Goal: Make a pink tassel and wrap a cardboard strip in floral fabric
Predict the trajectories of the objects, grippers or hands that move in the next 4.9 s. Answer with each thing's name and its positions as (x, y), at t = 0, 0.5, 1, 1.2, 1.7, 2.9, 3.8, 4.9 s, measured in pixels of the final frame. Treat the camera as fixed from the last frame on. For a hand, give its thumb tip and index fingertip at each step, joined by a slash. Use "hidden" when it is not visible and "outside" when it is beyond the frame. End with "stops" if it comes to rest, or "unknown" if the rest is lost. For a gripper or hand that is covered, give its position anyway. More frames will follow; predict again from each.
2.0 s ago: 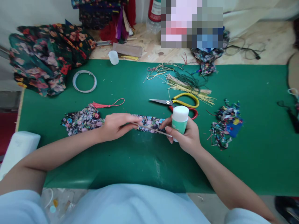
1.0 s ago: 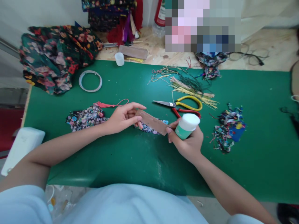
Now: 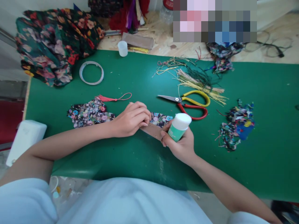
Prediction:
brown cardboard strip: (152, 131) (151, 126) (150, 126) (152, 126) (164, 113) (146, 133) stops
green and white glue stick: (178, 129) (182, 127) (185, 127) (187, 127) (198, 132) (148, 162) (162, 147) (167, 127)
left hand: (149, 123)/(145, 124) (142, 111)/(139, 114) (141, 104)/(138, 106) (142, 102)/(137, 101) (143, 110)/(143, 111) (149, 132)/(152, 122) (147, 137)/(150, 133) (144, 138)/(148, 141)
right hand: (159, 130)/(167, 129) (161, 130)/(170, 128) (163, 129)/(172, 128) (166, 129)/(173, 127) (172, 125)/(183, 122) (151, 148)/(152, 152) (154, 147)/(166, 143) (151, 129)/(157, 127)

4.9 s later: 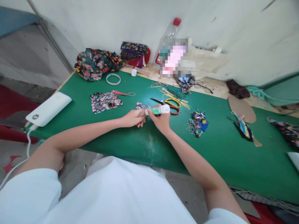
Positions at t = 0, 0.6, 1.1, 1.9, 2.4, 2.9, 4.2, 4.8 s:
green and white glue stick: (157, 110) (155, 114) (159, 108) (160, 108) (155, 115) (163, 106) (160, 111) (157, 116)
right hand: (148, 110)/(151, 112) (145, 114)/(148, 113) (150, 107)/(153, 110) (151, 107)/(154, 107) (144, 116)/(147, 112) (154, 104)/(156, 109) (150, 109)/(153, 109) (146, 115)/(150, 114)

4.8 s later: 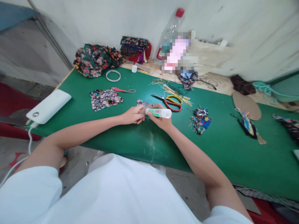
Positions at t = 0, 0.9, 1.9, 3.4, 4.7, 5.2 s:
green and white glue stick: (158, 113) (161, 108) (158, 112) (156, 115) (163, 105) (158, 116)
left hand: (143, 117)/(144, 114) (143, 116)/(145, 113) (143, 116)/(145, 112) (141, 118)/(144, 116) (147, 118)/(147, 116) (149, 119)/(149, 116)
right hand: (147, 112)/(150, 111) (150, 108)/(154, 108) (147, 111)/(152, 109) (145, 116)/(148, 112) (152, 104)/(155, 105) (147, 118)/(148, 112)

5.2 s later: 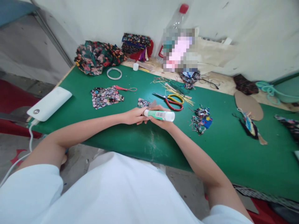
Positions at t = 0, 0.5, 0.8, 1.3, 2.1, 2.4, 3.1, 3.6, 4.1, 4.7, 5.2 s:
green and white glue stick: (159, 115) (164, 106) (161, 108) (160, 110) (162, 110) (164, 108) (165, 113) (166, 112) (164, 111) (165, 112) (164, 114)
left hand: (150, 118)/(150, 115) (146, 115)/(148, 114) (147, 115)/(147, 113) (149, 112)/(149, 108) (150, 114)/(150, 109) (151, 114)/(150, 111) (150, 121)/(147, 111) (149, 122)/(141, 109) (150, 123)/(142, 113) (149, 112)/(146, 112) (149, 112)/(151, 105)
right hand: (148, 116)/(149, 111) (152, 104)/(155, 103) (151, 107)/(153, 106) (149, 109)/(151, 107) (150, 110)/(152, 108) (154, 107)/(155, 106) (156, 114)/(154, 112) (158, 114)/(154, 111) (157, 111)/(153, 110) (155, 114)/(155, 110) (155, 116)/(154, 111)

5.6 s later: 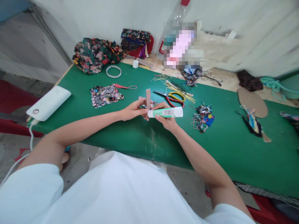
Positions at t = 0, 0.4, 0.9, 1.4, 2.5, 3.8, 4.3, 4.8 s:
green and white glue stick: (165, 113) (165, 114) (168, 110) (167, 112) (165, 115) hidden (199, 97) (199, 96)
left hand: (149, 111)/(153, 103) (149, 110)/(152, 103) (148, 110)/(151, 103) (148, 110)/(151, 103) (147, 108)/(150, 102) (148, 106)/(149, 102) (149, 106)/(148, 102) (150, 105)/(148, 101)

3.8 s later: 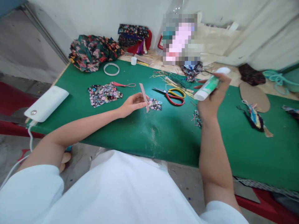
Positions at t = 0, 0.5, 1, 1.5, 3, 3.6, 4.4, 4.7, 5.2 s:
brown cardboard strip: (144, 98) (145, 98) (144, 97) (143, 95) (149, 103) (141, 83) (138, 80) (138, 80) (145, 91)
narrow floral fabric strip: (152, 104) (152, 104) (152, 104) (152, 104) (152, 104) (142, 99) (137, 110) stops
left hand: (147, 104)/(148, 99) (149, 104)/(148, 100) (149, 102)/(147, 99) (148, 100)/(148, 97) (142, 105)/(144, 99) (138, 91)/(137, 85) (135, 88)/(134, 82) (136, 89)/(134, 82) (142, 99)/(139, 96)

